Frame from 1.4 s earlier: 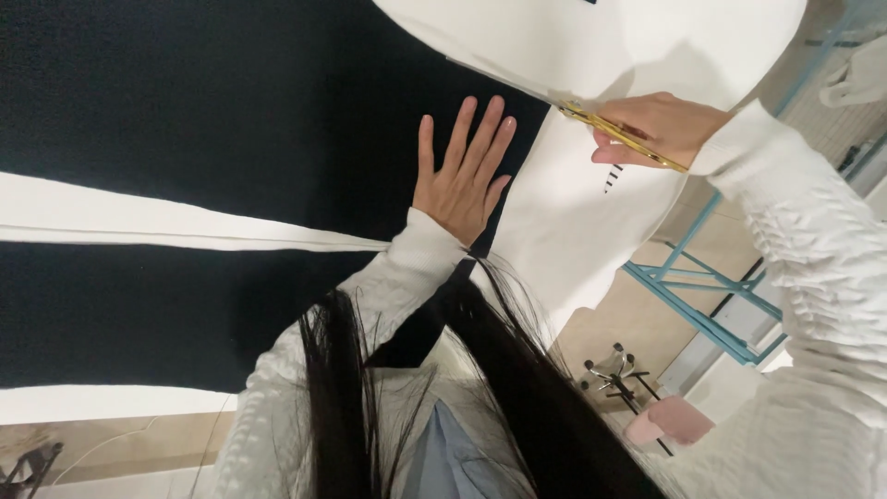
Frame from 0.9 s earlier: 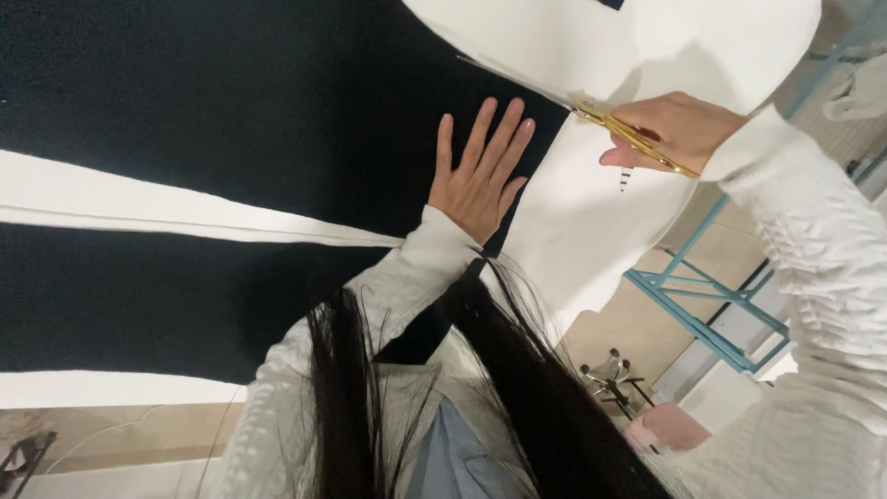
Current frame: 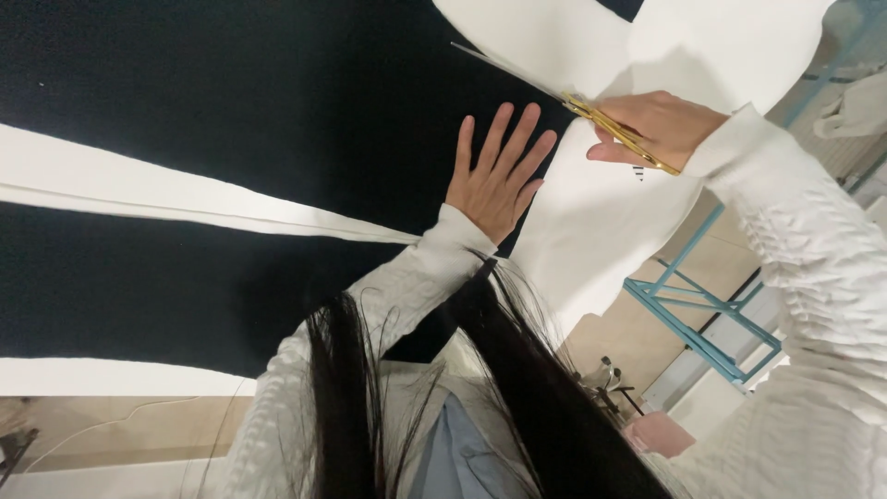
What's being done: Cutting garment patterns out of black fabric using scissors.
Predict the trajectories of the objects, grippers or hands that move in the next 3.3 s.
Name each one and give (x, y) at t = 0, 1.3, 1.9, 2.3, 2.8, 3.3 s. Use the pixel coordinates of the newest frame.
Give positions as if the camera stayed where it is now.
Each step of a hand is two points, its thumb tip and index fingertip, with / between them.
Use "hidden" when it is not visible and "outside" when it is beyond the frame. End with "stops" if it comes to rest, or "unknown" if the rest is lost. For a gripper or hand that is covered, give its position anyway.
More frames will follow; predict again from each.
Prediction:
gold-handled scissors: (578, 107) (552, 97) (535, 101) (532, 91) (519, 83) (513, 84)
left hand: (538, 185)/(551, 130) (545, 186)/(550, 127) (430, 98)/(395, 13) (420, 84)/(371, 16) (427, 87)/(374, 21) (429, 86)/(375, 21)
right hand: (588, 159)/(612, 142) (562, 146)/(587, 137) (541, 149)/(570, 155) (534, 149)/(563, 152) (522, 142)/(541, 143) (511, 135)/(532, 146)

